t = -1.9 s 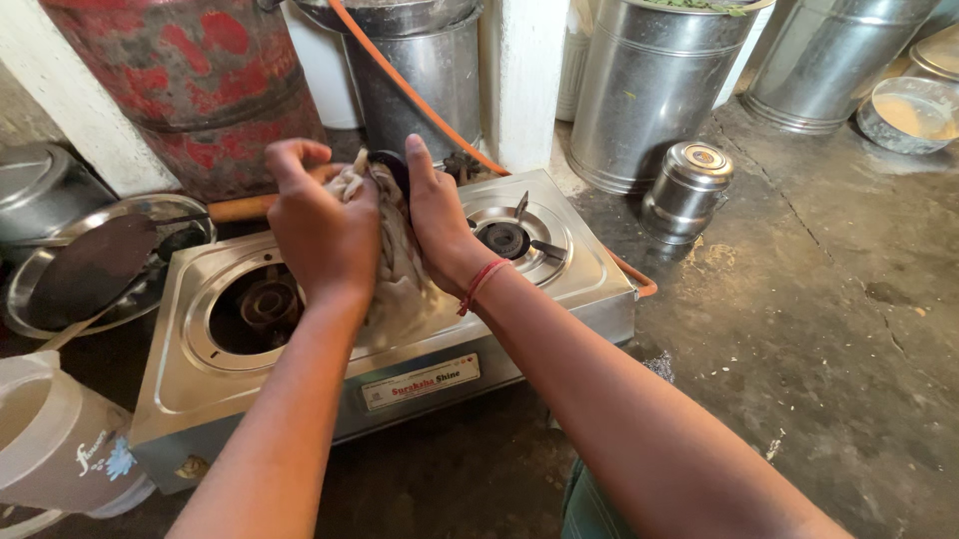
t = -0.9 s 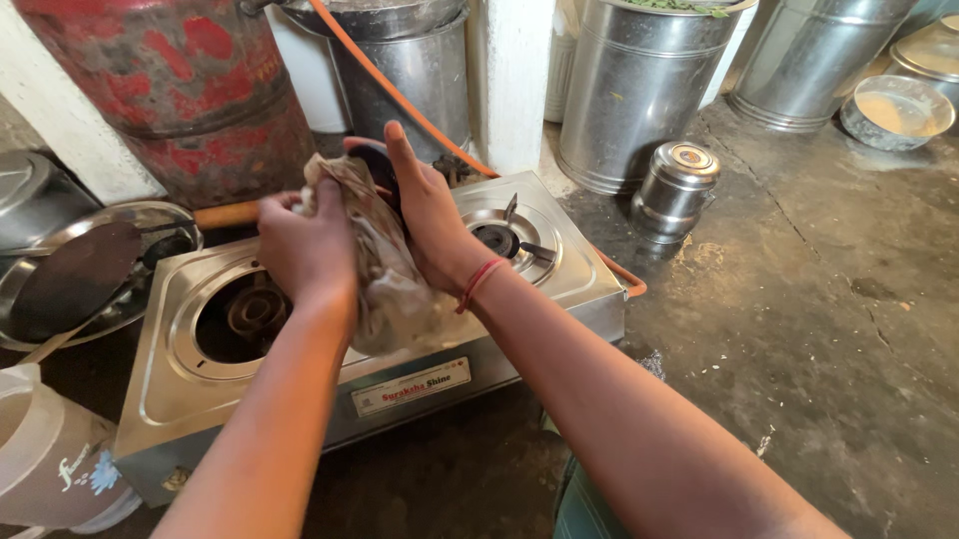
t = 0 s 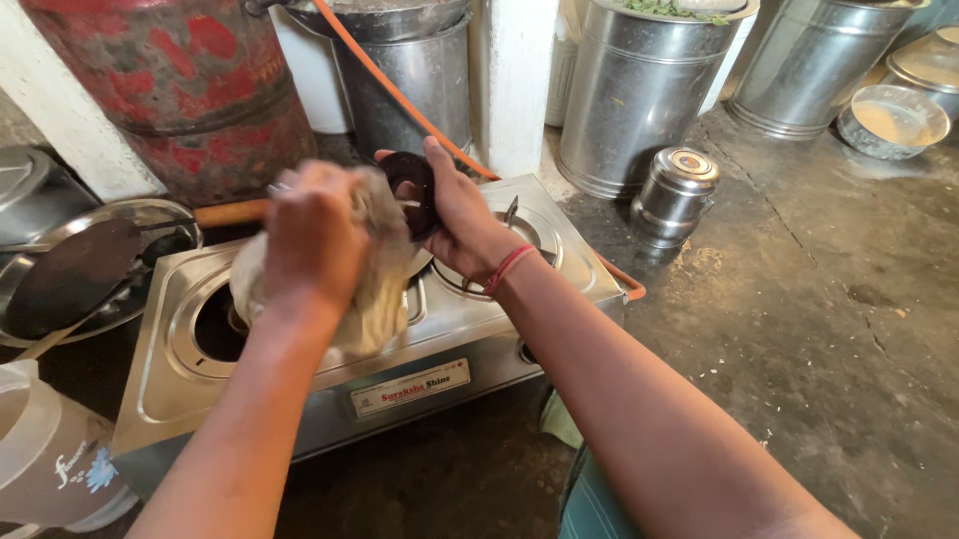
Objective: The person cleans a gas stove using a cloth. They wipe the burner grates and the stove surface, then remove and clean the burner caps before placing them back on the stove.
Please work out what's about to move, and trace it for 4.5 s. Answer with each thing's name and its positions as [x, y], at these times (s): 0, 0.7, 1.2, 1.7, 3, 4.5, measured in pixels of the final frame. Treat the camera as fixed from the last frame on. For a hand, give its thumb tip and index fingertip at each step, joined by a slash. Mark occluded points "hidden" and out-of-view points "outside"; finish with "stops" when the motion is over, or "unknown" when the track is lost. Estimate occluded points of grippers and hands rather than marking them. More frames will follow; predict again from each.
beige cloth: [372, 269] [409, 313] [391, 294] [405, 261] [402, 273] [380, 269]
black round burner cap: [408, 195] [404, 184] [400, 200] [437, 179] [407, 190] [381, 174]
left hand: [350, 208]/[365, 175] [417, 227]/[404, 214] [362, 189]/[344, 183] [376, 171]/[356, 147] [404, 235]/[412, 203] [363, 192]/[349, 185]
right hand: [428, 127]/[370, 146] [435, 146]/[381, 160] [413, 160]/[372, 185] [477, 129]/[369, 162] [422, 156]/[376, 153] [385, 151]/[371, 145]

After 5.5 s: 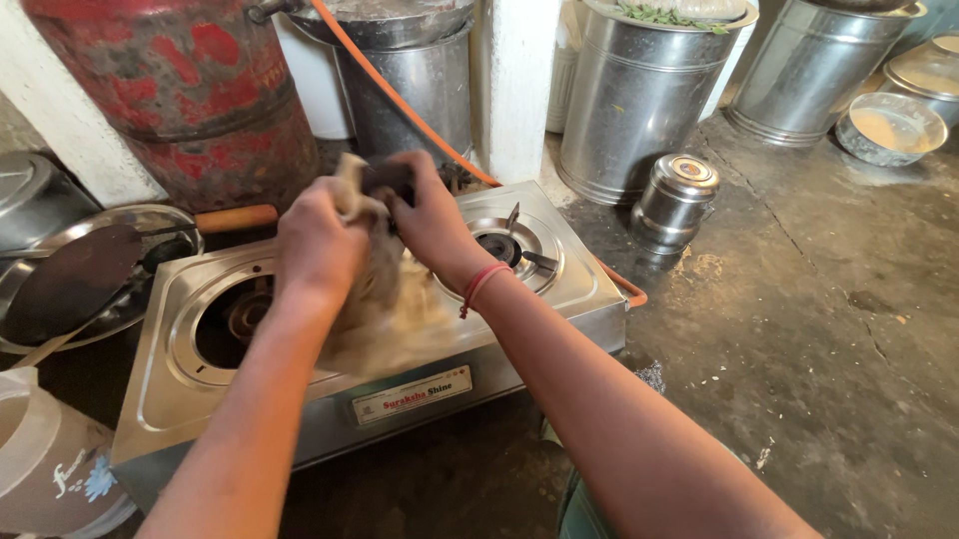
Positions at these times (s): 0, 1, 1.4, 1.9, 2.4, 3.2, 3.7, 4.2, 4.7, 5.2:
beige cloth: [378, 284] [384, 289] [371, 283] [348, 282] [350, 267] [347, 268] [210, 386] [205, 422] [245, 395] [228, 411]
black round burner cap: [388, 186] [388, 195] [382, 189] [381, 191] [403, 196] [372, 218] [302, 250] [276, 289] [261, 289] [257, 297]
left hand: [371, 213]/[352, 198] [382, 209]/[352, 209] [365, 216]/[334, 191] [358, 213]/[340, 184] [308, 197]/[276, 189] [336, 211]/[339, 184] [258, 257]/[223, 280] [249, 301]/[205, 345] [251, 299]/[233, 325] [253, 320]/[219, 328]
right hand: [384, 190]/[389, 166] [393, 200]/[408, 194] [392, 203]/[403, 188] [385, 197]/[387, 173] [409, 191]/[400, 187] [394, 174]/[351, 185] [326, 213]/[305, 225] [285, 267]/[277, 268] [272, 282]/[290, 273] [268, 294]/[287, 282]

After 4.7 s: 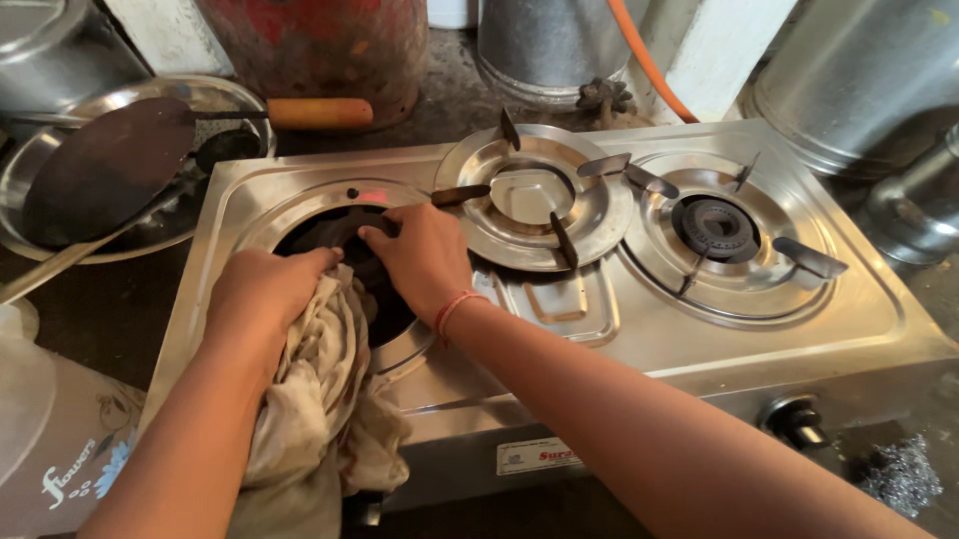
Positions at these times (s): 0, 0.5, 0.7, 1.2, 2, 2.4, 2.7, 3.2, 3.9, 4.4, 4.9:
beige cloth: [318, 397] [292, 418] [295, 431] [281, 422] [193, 382] [274, 431] [279, 436] [274, 444] [184, 472] [446, 316] [465, 311]
black round burner cap: [354, 244] [348, 257] [347, 261] [345, 262] [354, 253] [346, 267] [345, 266] [344, 268] [351, 282] stops
round steel burner grate with four prongs: [532, 196] [532, 196] [532, 196] [532, 196] [532, 196] [532, 196] [532, 196] [532, 196] [532, 196] [522, 206] [499, 185]
left hand: [335, 254]/[306, 288] [336, 286]/[286, 289] [375, 308]/[311, 267] [373, 310]/[319, 273] [374, 284]/[336, 248] [371, 321]/[306, 311] [355, 311]/[301, 314] [352, 308]/[311, 285] [307, 351]/[288, 350] [466, 166]/[419, 160] [557, 334]/[504, 236]
right hand: [366, 231]/[389, 220] [360, 250]/[384, 234] [359, 250]/[386, 248] [355, 248]/[366, 231] [358, 245]/[373, 248] [354, 243]/[371, 227] [363, 305]/[358, 216] [365, 307]/[359, 219] [368, 321]/[335, 270] [553, 220]/[586, 174] [561, 202]/[592, 197]

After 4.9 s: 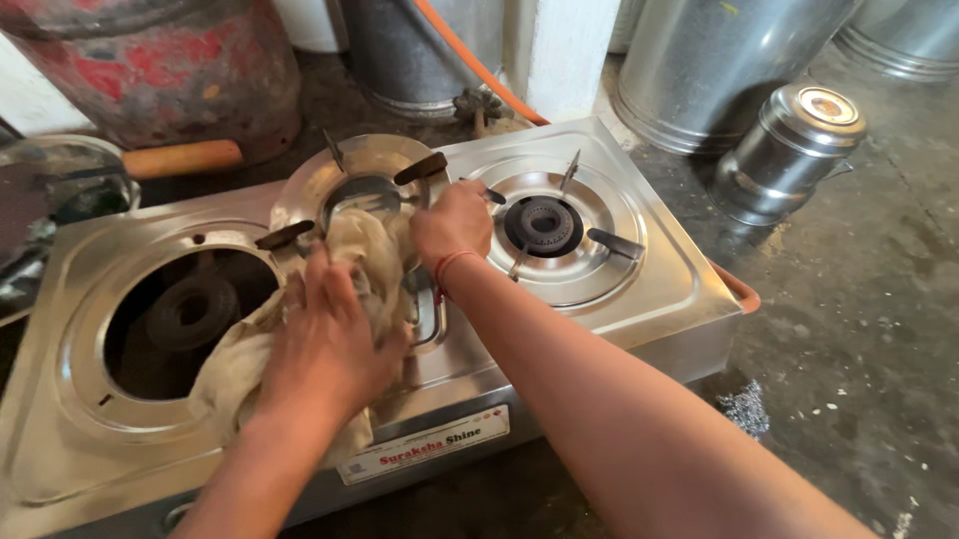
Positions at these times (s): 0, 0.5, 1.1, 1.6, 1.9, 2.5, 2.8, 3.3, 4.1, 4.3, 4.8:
beige cloth: [315, 322] [344, 293] [302, 191] [117, 220] [52, 279] outside outside [203, 486] [326, 225] [356, 191] [436, 158]
round steel burner grate with four prongs: [364, 202] [459, 154] [400, 103] [183, 104] [68, 150] outside outside [330, 324] [438, 98] [471, 65] [608, 62]
left hand: [408, 333]/[349, 249] [429, 320]/[444, 279] [409, 184]/[412, 158] [244, 194]/[242, 159] [155, 222]/[140, 190] [89, 401]/[74, 362] [163, 463]/[164, 420] [371, 409]/[374, 407] [442, 199]/[443, 180] [471, 176]/[479, 148] [564, 152]/[553, 137]
right hand: [425, 211]/[458, 203] [508, 199]/[535, 181] [435, 158]/[469, 161] [252, 153]/[302, 150] [167, 195]/[220, 179] [109, 360]/[166, 320] [164, 406]/[225, 356] [400, 343]/[448, 308] [471, 137]/[520, 118] [497, 102]/[536, 85] [626, 101]/[669, 88]

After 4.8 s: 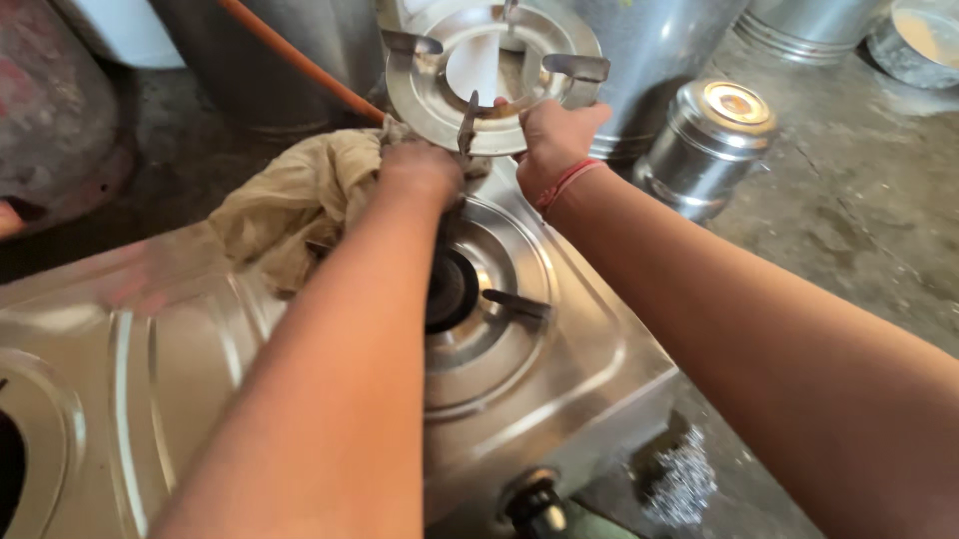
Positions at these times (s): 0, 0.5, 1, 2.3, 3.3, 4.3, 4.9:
beige cloth: [312, 195] [330, 243] outside outside outside outside outside
round steel burner grate with four prongs: [494, 72] [494, 25] [308, 4] outside outside [6, 113] outside
left hand: [468, 175]/[456, 157] [415, 179]/[397, 158] [113, 329]/outside [13, 306]/outside outside outside outside
right hand: [529, 114]/[578, 95] [542, 89]/[606, 66] [451, 65]/[520, 5] [195, 194]/[93, 176] [180, 135]/[155, 60] [295, 154]/[322, 106] [282, 158]/[285, 115]

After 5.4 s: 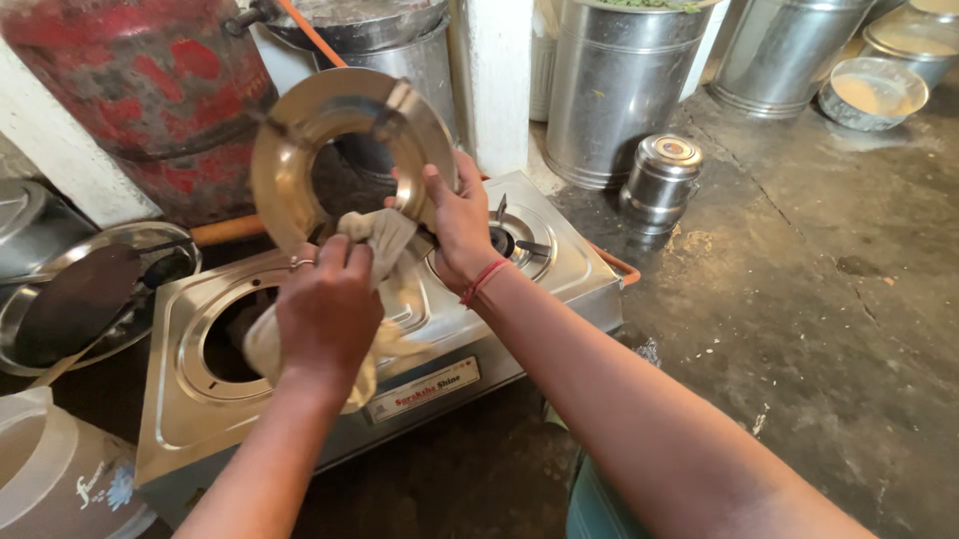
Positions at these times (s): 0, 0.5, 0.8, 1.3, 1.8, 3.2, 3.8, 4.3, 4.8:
beige cloth: [367, 292] [348, 284] [292, 300] [336, 311] [350, 277] [289, 255] [304, 289] [233, 278] [254, 302]
round steel burner grate with four prongs: [354, 168] [327, 167] [329, 184] [361, 175] [340, 165] [379, 168] [339, 182] [353, 194] [311, 219]
left hand: [358, 272]/[358, 255] [303, 213]/[282, 221] [252, 230]/[217, 228] [306, 242]/[288, 228] [320, 232]/[295, 230] [276, 201]/[231, 167] [242, 226]/[229, 225] [232, 213]/[144, 188] [238, 231]/[200, 223]
right hand: [429, 165]/[426, 147] [376, 178]/[381, 150] [397, 172]/[400, 149] [441, 139]/[432, 128] [379, 213]/[409, 194] [436, 179]/[453, 158] [404, 176]/[402, 153] [401, 199]/[414, 141] [375, 181]/[359, 163]

